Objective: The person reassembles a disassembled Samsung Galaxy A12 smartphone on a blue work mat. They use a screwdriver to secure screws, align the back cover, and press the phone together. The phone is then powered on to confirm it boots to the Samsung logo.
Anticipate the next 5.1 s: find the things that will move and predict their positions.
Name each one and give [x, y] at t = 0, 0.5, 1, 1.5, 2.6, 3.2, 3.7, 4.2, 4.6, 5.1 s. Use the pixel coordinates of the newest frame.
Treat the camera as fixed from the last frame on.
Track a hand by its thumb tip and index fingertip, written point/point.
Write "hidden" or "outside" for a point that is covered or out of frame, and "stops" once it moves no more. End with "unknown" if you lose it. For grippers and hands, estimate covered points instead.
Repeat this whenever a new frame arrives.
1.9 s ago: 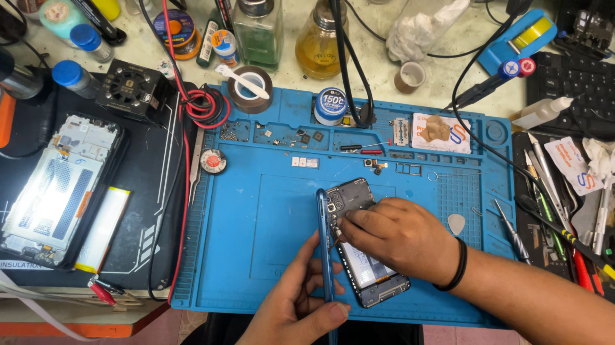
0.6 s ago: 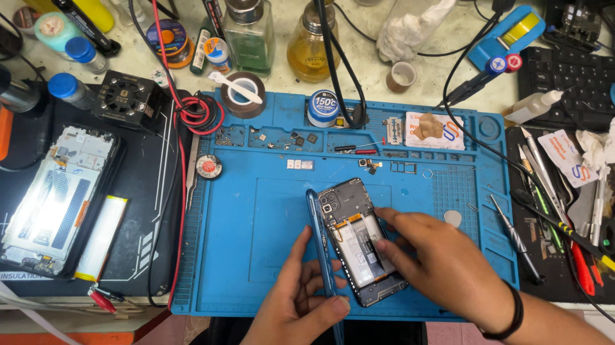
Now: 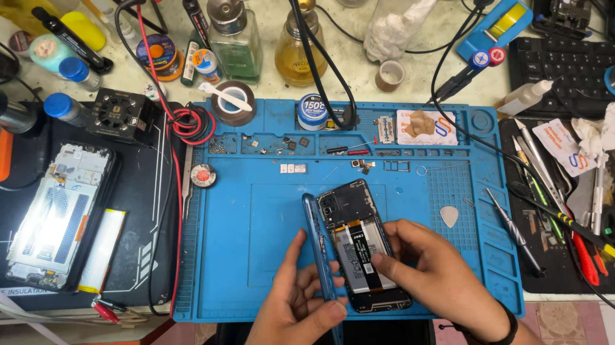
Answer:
black Samsung smartphone body: [364, 246] [362, 259] [353, 266] [343, 261] [351, 268] [352, 284] [352, 288] [354, 292] [334, 280] [326, 275]
blue phone back cover: [322, 263] [329, 261] [340, 262] [335, 258] [351, 263] [351, 282] [351, 285] [353, 290] [335, 279] [327, 274]
left hand: [338, 301]/[300, 235] [351, 312]/[312, 235] [363, 330]/[324, 233] [363, 323]/[334, 238] [349, 285]/[354, 254] [329, 237]/[341, 229] [325, 235]/[341, 229] [328, 243]/[339, 229] [301, 232]/[315, 219] [294, 228]/[309, 214]
right hand: [376, 259]/[377, 230] [378, 280]/[378, 251] [360, 291]/[357, 240] [359, 286]/[348, 246] [402, 246]/[398, 224] [369, 291]/[392, 266] [356, 282]/[403, 295] [368, 267]/[408, 289] [346, 304]/[391, 315] [344, 307]/[392, 318]

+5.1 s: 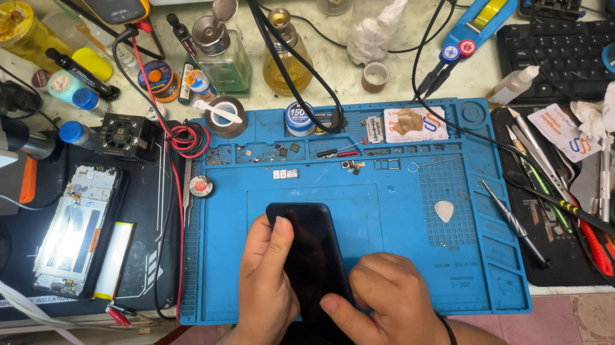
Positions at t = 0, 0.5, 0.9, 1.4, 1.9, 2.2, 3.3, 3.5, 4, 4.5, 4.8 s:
black Samsung smartphone body: [310, 268] [306, 264] [297, 256] [307, 249] [374, 304] [365, 308] [349, 295] [341, 292] [340, 274] [330, 283] [323, 279]
blue phone back cover: [312, 267] [308, 263] [299, 254] [312, 243] [376, 299] [369, 304] [351, 291] [344, 289] [343, 271] [330, 280] [323, 277]
left hand: [280, 226]/[296, 213] [271, 217]/[290, 206] [252, 213]/[271, 207] [242, 224]/[252, 208] [351, 311]/[353, 265] [358, 314]/[368, 289] [343, 311]/[344, 274] [357, 330]/[356, 296] [335, 295]/[335, 247] [338, 262]/[334, 225] [321, 249]/[316, 218]
right hand: [329, 298]/[376, 307] [326, 291]/[368, 302] [327, 305]/[369, 308] [359, 301]/[374, 285] [376, 319]/[397, 292] outside/[426, 317] outside/[419, 321] outside/[405, 324] [356, 320]/[382, 290] [350, 274]/[385, 291] [336, 283]/[376, 293]

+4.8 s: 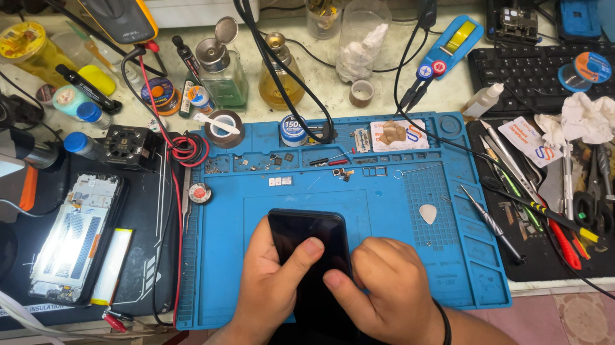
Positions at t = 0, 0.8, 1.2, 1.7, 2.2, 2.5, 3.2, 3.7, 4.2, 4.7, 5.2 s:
black Samsung smartphone body: [317, 272] [289, 248] [270, 238] [302, 230] [376, 259] [369, 254] [355, 257] [347, 256] [348, 257] [322, 240] [324, 239]
blue phone back cover: [317, 270] [291, 247] [273, 236] [304, 221] [379, 252] [370, 251] hidden hidden hidden hidden hidden
left hand: [315, 244]/[310, 217] [270, 213]/[273, 192] [238, 202]/[249, 186] [257, 222]/[248, 194] [346, 280]/[346, 261] [342, 275]/[340, 253] [331, 252]/[344, 233] [326, 249]/[332, 229] [328, 257]/[328, 233] [321, 245]/[308, 219] [326, 245]/[313, 217]
right hand: [328, 275]/[365, 283] [316, 291]/[358, 296] [316, 299]/[360, 298] [366, 262]/[372, 240] [378, 269]/[392, 235] [382, 270]/[396, 243] [355, 252]/[382, 202] [388, 237]/[417, 205] [401, 235]/[418, 213] [357, 260]/[357, 231] [358, 259]/[359, 230]

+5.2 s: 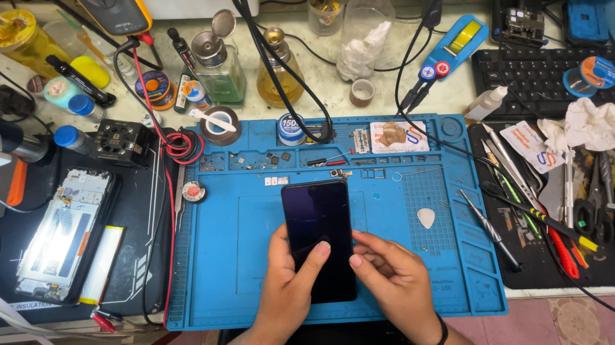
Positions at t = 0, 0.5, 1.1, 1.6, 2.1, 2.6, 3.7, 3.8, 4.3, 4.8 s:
black Samsung smartphone body: [320, 241] [325, 247] [326, 247] [327, 248] [331, 251] [331, 251] [321, 245] [322, 244] [324, 242] [330, 239]
left hand: [322, 248]/[310, 219] [327, 253]/[316, 222] [327, 251]/[318, 219] [330, 251]/[323, 219] [333, 255]/[326, 220] [333, 254]/[325, 219] [325, 250]/[316, 218] [326, 250]/[315, 218] [328, 253]/[317, 214] [325, 255]/[315, 209]
right hand: [354, 263]/[356, 233] [356, 267]/[360, 225] [355, 267]/[361, 225] [356, 268]/[362, 225] [358, 272]/[369, 218] [358, 271]/[369, 218] [355, 267]/[356, 236] [355, 267]/[356, 236] [358, 262]/[360, 234] [365, 262]/[369, 235]

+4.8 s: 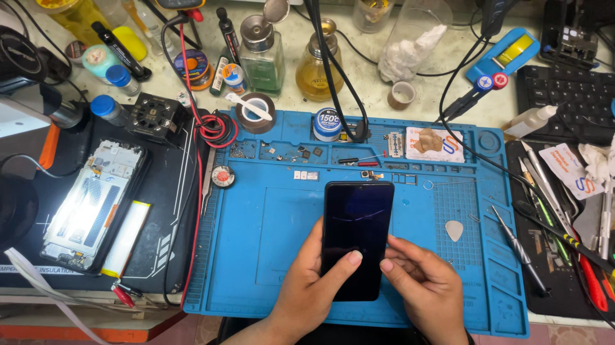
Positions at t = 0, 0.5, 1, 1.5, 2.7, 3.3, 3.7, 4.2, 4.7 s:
black Samsung smartphone body: [356, 241] [355, 240] [354, 241] [352, 249] [349, 240] [343, 241] [348, 248] [342, 229] [356, 247]
left hand: [356, 257]/[347, 209] [356, 256]/[345, 207] [357, 257]/[345, 208] [357, 258]/[344, 210] [350, 251]/[337, 207] [346, 252]/[333, 208] [352, 258]/[340, 212] [344, 246]/[331, 199] [354, 264]/[349, 212]
right hand: [386, 267]/[392, 240] [385, 266]/[391, 239] [386, 268]/[392, 241] [383, 270]/[390, 243] [421, 288]/[418, 271] [478, 248]/[482, 228] [476, 238]/[487, 213] [449, 246]/[474, 208] [376, 262]/[386, 224]

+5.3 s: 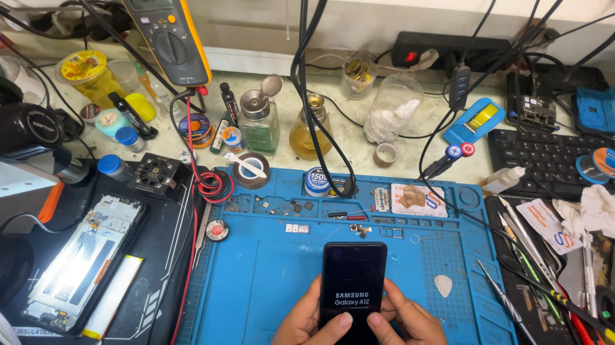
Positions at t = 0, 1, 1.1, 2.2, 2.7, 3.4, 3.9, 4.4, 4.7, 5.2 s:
black Samsung smartphone body: [352, 301] [352, 300] [353, 300] [354, 299] [352, 300] [353, 300] [361, 297] [402, 296] [401, 297] [394, 306]
blue phone back cover: hidden hidden hidden hidden hidden hidden [357, 297] [402, 296] [401, 297] [391, 304]
left hand: [348, 316]/[342, 263] [348, 314]/[344, 266] [348, 314]/[344, 265] [346, 316]/[346, 267] [346, 316]/[346, 267] [348, 316]/[343, 266] [350, 342]/[343, 276] [351, 340]/[351, 292] outside/[358, 295] outside/[377, 310]
right hand: [373, 316]/[381, 280] [373, 317]/[383, 281] [373, 317]/[383, 281] [376, 316]/[385, 280] [377, 316]/[384, 282] [375, 318]/[385, 281] [353, 344]/[377, 270] [424, 337]/[376, 289] [424, 334]/[377, 291] [414, 333]/[402, 277]

